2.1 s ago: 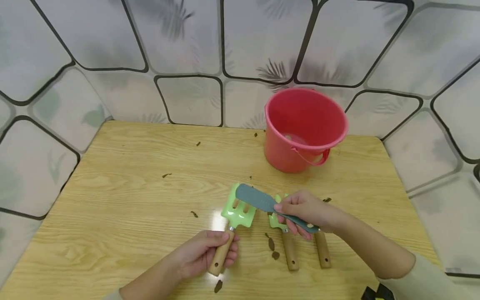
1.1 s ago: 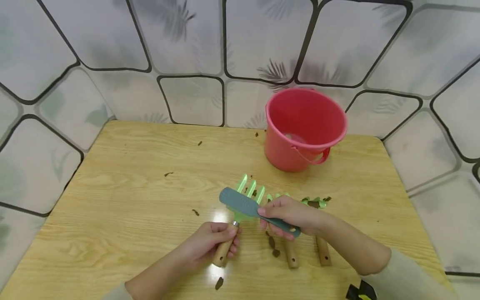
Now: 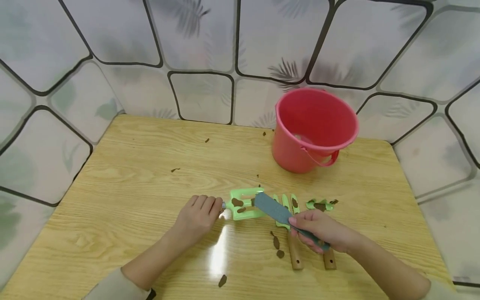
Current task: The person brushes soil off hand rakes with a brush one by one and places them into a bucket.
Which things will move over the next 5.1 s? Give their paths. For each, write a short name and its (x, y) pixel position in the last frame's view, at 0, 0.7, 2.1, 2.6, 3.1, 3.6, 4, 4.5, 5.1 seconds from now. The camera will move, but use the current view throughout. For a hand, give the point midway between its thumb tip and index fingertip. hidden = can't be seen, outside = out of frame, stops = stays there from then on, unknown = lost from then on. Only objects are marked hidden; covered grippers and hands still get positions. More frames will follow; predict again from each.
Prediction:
blue-gray brush: (289, 218) (255, 194) (278, 219) (262, 194) (294, 218) (293, 229) (266, 200) (277, 189) (319, 201)
green hand rake with wooden handle: (225, 205) (235, 210) (221, 205) (229, 221) (221, 209) (225, 210) (237, 221) (224, 209) (222, 197)
left hand: (220, 203) (232, 207) (221, 205) (226, 218) (220, 208) (224, 209) (234, 216) (223, 206) (222, 197)
right hand: (292, 230) (257, 207) (281, 227) (264, 206) (300, 228) (300, 240) (267, 212) (280, 201) (325, 214)

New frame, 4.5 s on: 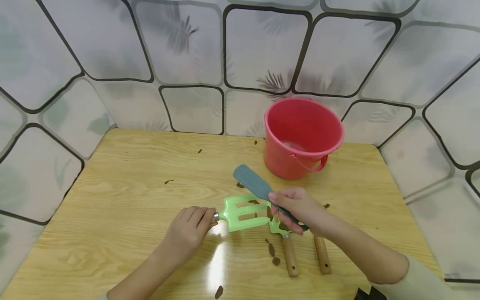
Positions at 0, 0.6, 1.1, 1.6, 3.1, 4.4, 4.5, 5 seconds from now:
blue-gray brush: (269, 194) (308, 203) (329, 214) (332, 218) (333, 217) (339, 214) (340, 214) (344, 214)
green hand rake with wooden handle: (217, 217) (214, 204) (218, 200) (239, 185) (291, 147) (300, 140) stops
left hand: (215, 213) (215, 204) (222, 206) (244, 193) (291, 137) (275, 205) (273, 212) (272, 239)
right hand: (272, 206) (315, 216) (334, 224) (339, 228) (337, 226) (341, 222) (343, 222) (346, 224)

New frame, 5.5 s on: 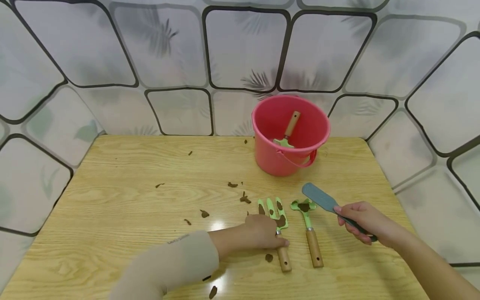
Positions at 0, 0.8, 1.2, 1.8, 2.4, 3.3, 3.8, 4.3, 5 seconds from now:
blue-gray brush: (335, 208) (337, 205) (337, 207) (331, 207) (322, 216) (304, 234) (286, 229) (255, 209) (282, 205)
green hand rake with wooden handle: (278, 233) (270, 227) (269, 231) (266, 240) (257, 229) (257, 231) (252, 229) (267, 234) (254, 222)
left hand: (277, 244) (271, 239) (274, 240) (269, 249) (260, 240) (259, 243) (256, 240) (268, 246) (258, 234)
right hand: (337, 216) (338, 214) (339, 215) (333, 217) (326, 225) (313, 243) (294, 237) (261, 218) (288, 215)

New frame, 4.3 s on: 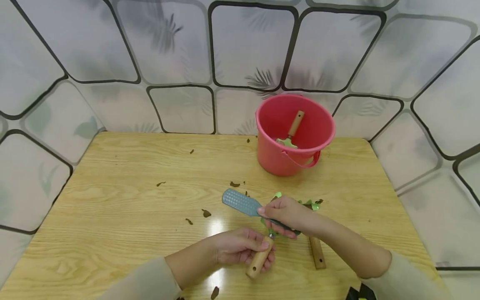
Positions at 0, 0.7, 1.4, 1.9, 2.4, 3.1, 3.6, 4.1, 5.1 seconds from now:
blue-gray brush: (259, 210) (287, 207) (310, 223) (304, 223) (284, 224) (244, 200) (245, 202) (259, 209) (294, 220)
green hand rake with wooden handle: (271, 236) (258, 224) (249, 219) (250, 218) (250, 223) (265, 235) (264, 231) (246, 228) (233, 235)
left hand: (272, 248) (261, 235) (252, 230) (252, 230) (253, 237) (268, 246) (267, 242) (249, 240) (233, 248)
right hand: (265, 220) (293, 217) (319, 232) (313, 233) (291, 234) (251, 210) (252, 211) (265, 217) (302, 228)

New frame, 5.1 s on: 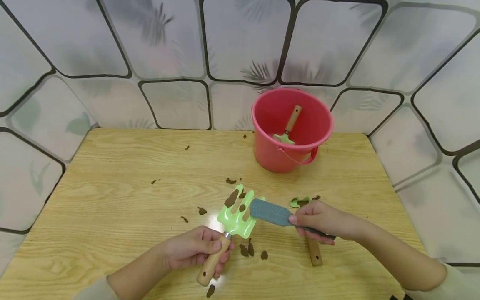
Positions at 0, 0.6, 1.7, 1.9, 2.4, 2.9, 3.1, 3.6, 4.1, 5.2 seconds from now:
blue-gray brush: (289, 218) (282, 217) (239, 191) (237, 188) (243, 194) (271, 205) (285, 210) (305, 223) (299, 224) (261, 211)
green hand rake with wooden handle: (227, 235) (229, 237) (250, 240) (251, 239) (247, 232) (235, 235) (231, 234) (231, 237) (230, 237) (243, 246)
left hand: (227, 248) (227, 252) (250, 255) (252, 252) (250, 246) (237, 246) (233, 247) (231, 250) (231, 251) (244, 261)
right hand: (298, 227) (289, 226) (244, 201) (243, 198) (249, 203) (277, 215) (292, 220) (314, 232) (307, 233) (266, 220)

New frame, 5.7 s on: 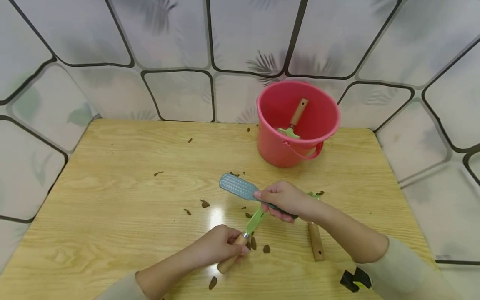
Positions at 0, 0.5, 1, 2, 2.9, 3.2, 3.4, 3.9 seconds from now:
blue-gray brush: (256, 194) (267, 193) (286, 204) (284, 223) (276, 196) (285, 190) (286, 191) (282, 207)
green hand rake with wooden handle: (246, 235) (237, 209) (228, 205) (229, 212) (223, 218) (221, 217) (220, 215) (222, 210)
left hand: (247, 250) (232, 207) (223, 201) (225, 208) (219, 214) (217, 214) (216, 211) (216, 206)
right hand: (261, 202) (272, 203) (292, 214) (291, 232) (280, 205) (287, 199) (289, 201) (286, 217)

